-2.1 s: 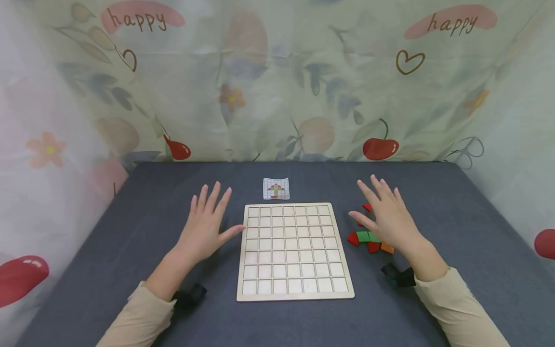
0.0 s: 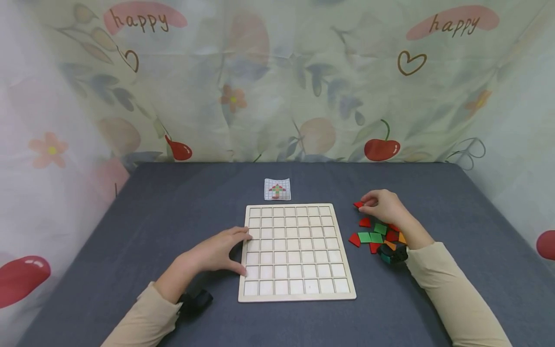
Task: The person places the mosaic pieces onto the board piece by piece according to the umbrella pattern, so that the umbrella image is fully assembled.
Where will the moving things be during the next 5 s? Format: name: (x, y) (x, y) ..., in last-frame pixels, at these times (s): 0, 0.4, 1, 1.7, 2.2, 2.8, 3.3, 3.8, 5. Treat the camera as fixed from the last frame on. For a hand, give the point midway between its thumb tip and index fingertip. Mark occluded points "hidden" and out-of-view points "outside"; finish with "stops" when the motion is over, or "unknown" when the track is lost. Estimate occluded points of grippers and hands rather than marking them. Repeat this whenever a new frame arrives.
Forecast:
red triangle tile: (358, 205) (333, 209) (301, 219) (291, 222) stops
red quarter-circle tile: (365, 224) (365, 224) (365, 224) (365, 224) (365, 224) (365, 224) (364, 222) (363, 221) (330, 220)
right hand: (357, 205) (333, 210) (302, 218) (291, 220) (296, 217) (341, 210) (359, 220) (358, 221) (327, 222)

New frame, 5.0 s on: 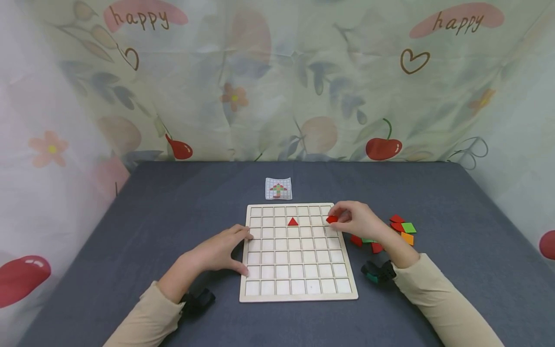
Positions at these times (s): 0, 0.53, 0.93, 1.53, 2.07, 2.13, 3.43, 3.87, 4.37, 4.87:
red quarter-circle tile: (332, 220) (316, 224) (310, 225) (307, 227) (305, 231) stops
red quarter-circle tile: (356, 241) (356, 241) hidden hidden hidden hidden (355, 237) (354, 233) (346, 230) (333, 233)
right hand: (328, 222) (313, 226) (306, 227) (303, 230) (303, 229) (303, 229) (350, 236) (348, 232) (341, 228) (329, 233)

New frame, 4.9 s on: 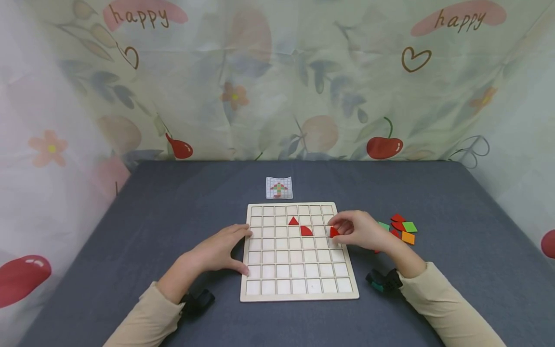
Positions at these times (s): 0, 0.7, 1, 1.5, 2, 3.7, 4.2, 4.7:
red quarter-circle tile: (334, 232) (322, 239) stops
green square tile: (368, 236) (368, 236) (368, 236) (368, 236) (368, 236) (337, 227) (323, 229) (311, 228)
right hand: (330, 232) (318, 238) (317, 240) (318, 239) (352, 222) (332, 228) (319, 230) (310, 228)

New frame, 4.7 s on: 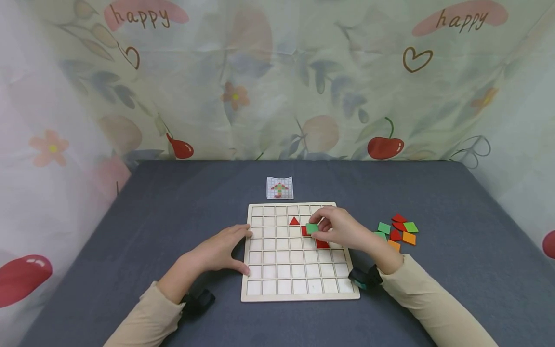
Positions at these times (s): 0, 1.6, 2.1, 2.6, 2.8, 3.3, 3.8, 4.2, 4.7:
green square tile: (312, 228) (295, 231) stops
green square tile: (384, 228) (384, 228) (384, 228) (384, 227) (383, 227) (383, 226) (383, 227) (382, 222) (369, 220)
right hand: (311, 229) (292, 231) (304, 223) (342, 219) (355, 221) (376, 225) (378, 228) (377, 223) (365, 220)

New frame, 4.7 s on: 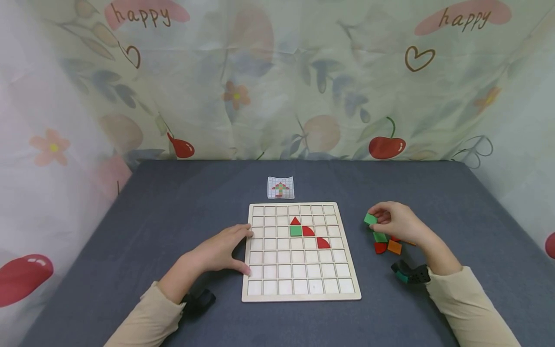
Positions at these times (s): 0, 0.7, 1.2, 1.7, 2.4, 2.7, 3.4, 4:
green square tile: (370, 220) (342, 227) (321, 237) (311, 241) stops
right hand: (366, 220) (339, 228) (319, 237) (310, 241) (309, 242) (309, 241) (352, 223) (382, 242)

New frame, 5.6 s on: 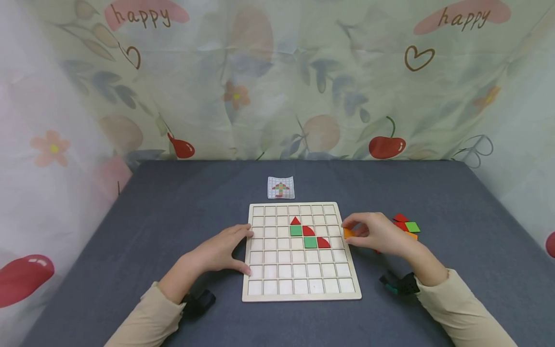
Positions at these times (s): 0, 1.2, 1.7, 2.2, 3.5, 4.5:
orange square tile: (349, 233) (304, 239) (299, 241) stops
right hand: (342, 233) (301, 240) (297, 242) (296, 242) (356, 218) (379, 235)

